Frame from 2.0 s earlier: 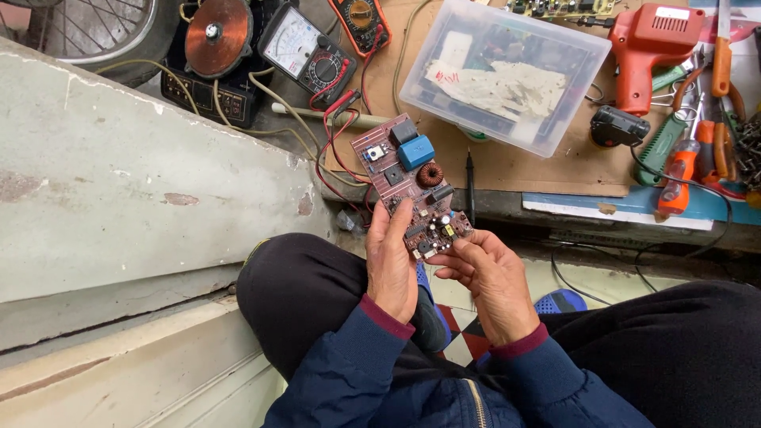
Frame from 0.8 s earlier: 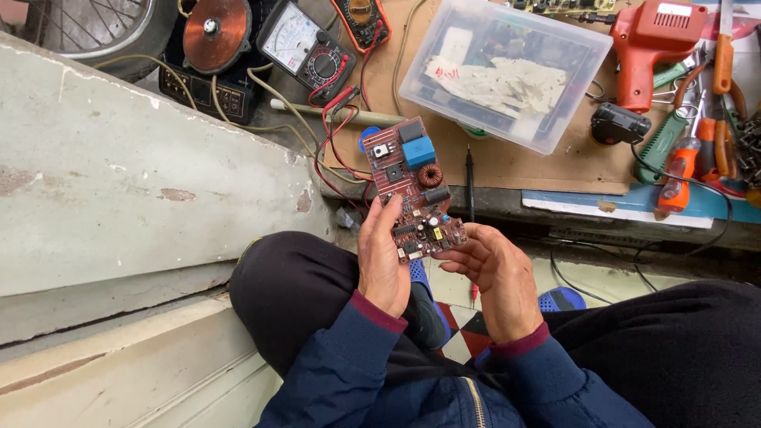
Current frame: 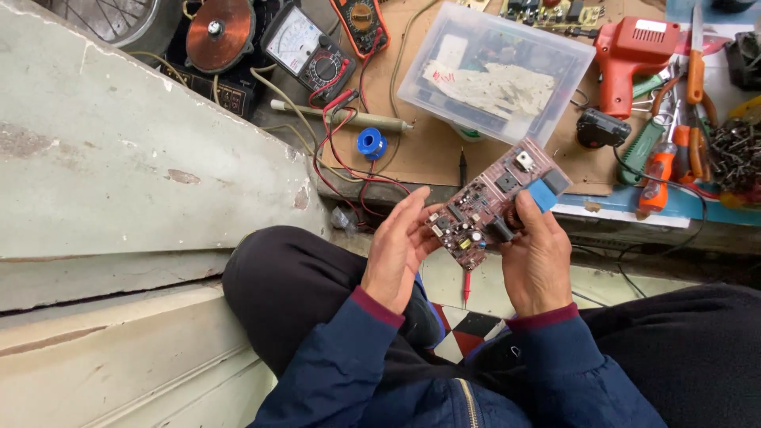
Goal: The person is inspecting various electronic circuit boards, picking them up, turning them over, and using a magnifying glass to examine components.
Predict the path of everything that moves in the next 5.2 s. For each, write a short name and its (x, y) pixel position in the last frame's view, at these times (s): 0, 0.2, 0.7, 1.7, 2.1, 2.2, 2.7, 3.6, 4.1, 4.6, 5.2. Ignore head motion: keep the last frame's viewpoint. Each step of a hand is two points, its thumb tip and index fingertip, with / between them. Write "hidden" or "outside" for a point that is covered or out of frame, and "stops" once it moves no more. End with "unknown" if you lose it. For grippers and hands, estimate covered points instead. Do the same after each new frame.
reddish-brown circuit board with blue capacitor: (497, 203) (485, 193) (445, 121) (450, 174) (452, 186) (449, 165) (526, 131) (441, 167) (442, 172) (455, 195) (475, 204)
black magnifying glass with clip stand: hidden hidden outside outside outside outside outside (459, 177) (441, 180) (520, 172) (499, 163)
left hand: (420, 201)/(425, 189) (446, 234)/(455, 213) (419, 162)/(435, 146) unknown
right hand: (521, 198)/(518, 198) (514, 200)/(506, 193) (463, 136)/(455, 126) outside outside outside (574, 131)/(553, 125) (551, 246)/(528, 217) (518, 245)/(508, 212) (583, 234)/(556, 223) (563, 222)/(526, 216)

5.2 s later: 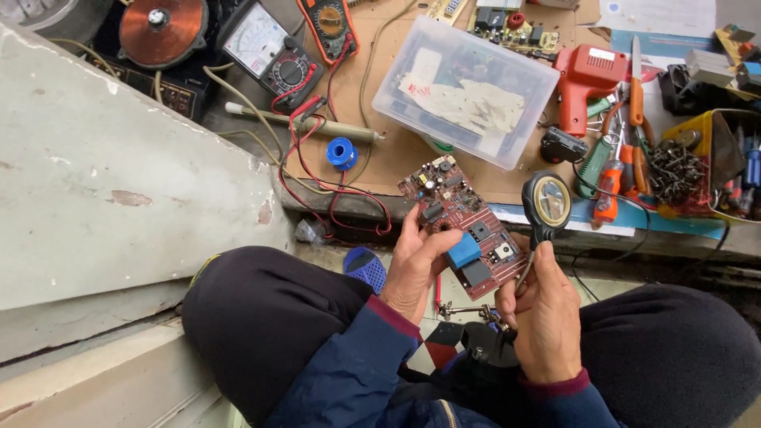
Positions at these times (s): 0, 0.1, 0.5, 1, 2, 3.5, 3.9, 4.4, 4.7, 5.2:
reddish-brown circuit board with blue capacitor: (461, 225) (463, 223) (459, 225) (436, 223) (417, 229) (416, 232) (422, 223) (419, 248) stops
black magnifying glass with clip stand: (548, 202) (551, 201) (545, 203) (534, 210) (506, 209) (480, 218) (494, 213) (443, 223) stops
left hand: (449, 238)/(438, 198) (459, 247)/(438, 196) (462, 259)/(434, 207) (439, 269)/(403, 209) (414, 265)/(394, 227) (415, 263)/(398, 229) (420, 264)/(405, 228) (427, 267)/(412, 231) stops
right hand: (550, 246)/(511, 238) (551, 244)/(513, 235) (545, 245)/(507, 237) (536, 251)/(507, 245) (512, 257)/(492, 248) (490, 264)/(475, 265) (493, 266)/(481, 254) (453, 281)/(444, 258) stops

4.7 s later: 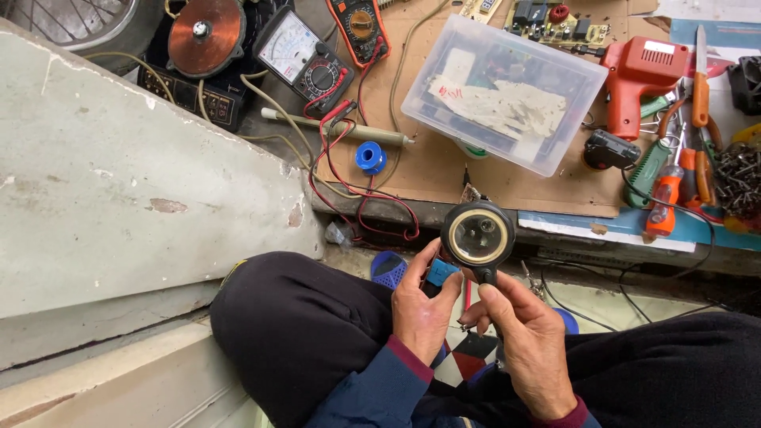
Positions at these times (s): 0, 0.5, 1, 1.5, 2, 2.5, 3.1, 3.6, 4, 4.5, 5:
reddish-brown circuit board with blue capacitor: (448, 263) (448, 260) (454, 259) (463, 250) (475, 263) (472, 267) (460, 287) stops
black magnifying glass with clip stand: (478, 235) (477, 237) (480, 237) (539, 223) (577, 217) (529, 226) (480, 245) stops
left hand: (461, 280)/(446, 242) (460, 278)/(443, 239) (468, 278)/(448, 239) (460, 274)/(444, 240) (442, 263)/(448, 242) (439, 260)/(449, 244) stops
right hand: (486, 296)/(474, 272) (485, 299)/(478, 272) (486, 299)/(481, 270) (534, 285)/(524, 262) (577, 275)/(557, 257) (538, 287)/(523, 264) (504, 303)/(497, 276) stops

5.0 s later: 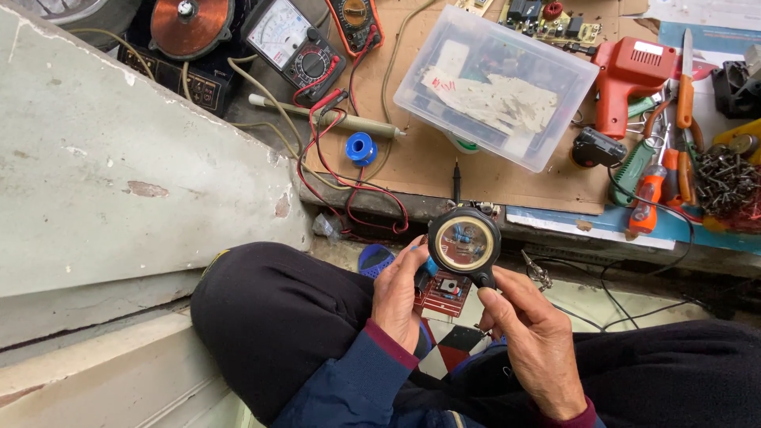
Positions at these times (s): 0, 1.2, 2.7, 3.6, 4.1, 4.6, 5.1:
reddish-brown circuit board with blue capacitor: (446, 281) (446, 281) (455, 249) (453, 239) (451, 239) (468, 242) (466, 244)
black magnifying glass with clip stand: (464, 243) (465, 241) (529, 216) (550, 217) (549, 216) (562, 218) (557, 216)
left hand: (424, 251)/(431, 235) (423, 251)/(429, 234) (438, 262)/(438, 234) (442, 271)/(434, 239) (443, 268)/(433, 238) (456, 279)/(443, 245) (453, 275)/(444, 243)
right hand: (486, 299)/(481, 273) (486, 299)/(482, 273) (532, 278)/(529, 254) (556, 272)/(542, 261) stops

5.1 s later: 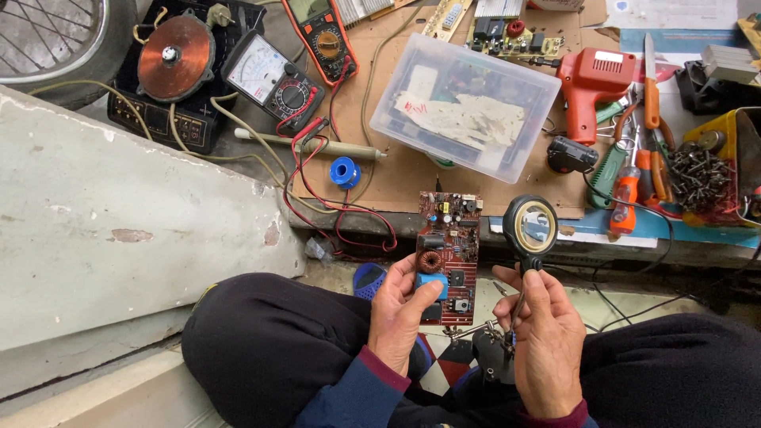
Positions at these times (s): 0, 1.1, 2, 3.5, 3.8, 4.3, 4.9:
black magnifying glass with clip stand: (531, 226) (527, 227) (537, 228) (554, 233) stops
left hand: (435, 290)/(426, 258) (428, 293)/(423, 260) (421, 288)/(422, 261) (428, 280)/(419, 255) (430, 282)/(419, 255) (432, 284)/(419, 255) (426, 276)/(422, 254)

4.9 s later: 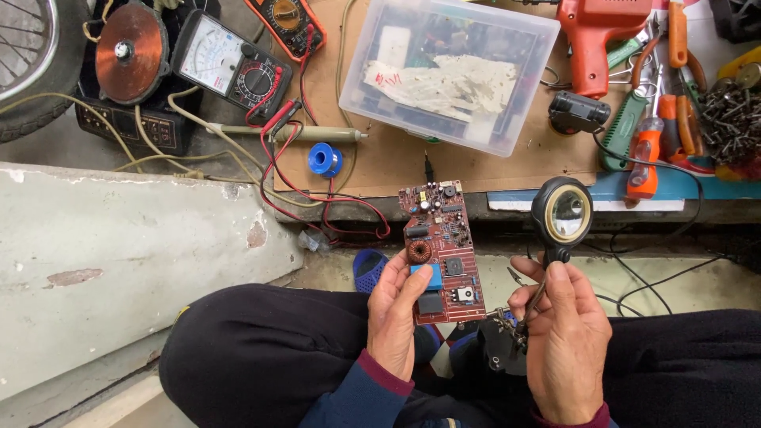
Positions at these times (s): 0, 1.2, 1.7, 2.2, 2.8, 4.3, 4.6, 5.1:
reddish-brown circuit board with blue capacitor: (440, 252) (439, 244) (441, 248) (439, 251) (440, 252) (432, 244) (431, 243) (423, 244)
black magnifying glass with clip stand: (562, 214) (563, 212) (564, 212) (561, 212) (562, 213) (554, 215) (553, 214) (541, 214)
left hand: (424, 274)/(421, 247) (420, 269)/(417, 237) (412, 269)/(419, 243) (406, 271)/(419, 242) (410, 273)/(413, 240) (423, 274)/(408, 239) (422, 273)/(408, 240) (423, 274)/(405, 248)
right hand: (560, 272)/(545, 261) (562, 269)/(544, 261) (562, 270)/(545, 262) (560, 269)/(546, 261) (561, 270)/(545, 262) (555, 272)/(539, 265) (554, 272)/(539, 266) (544, 272)/(530, 266)

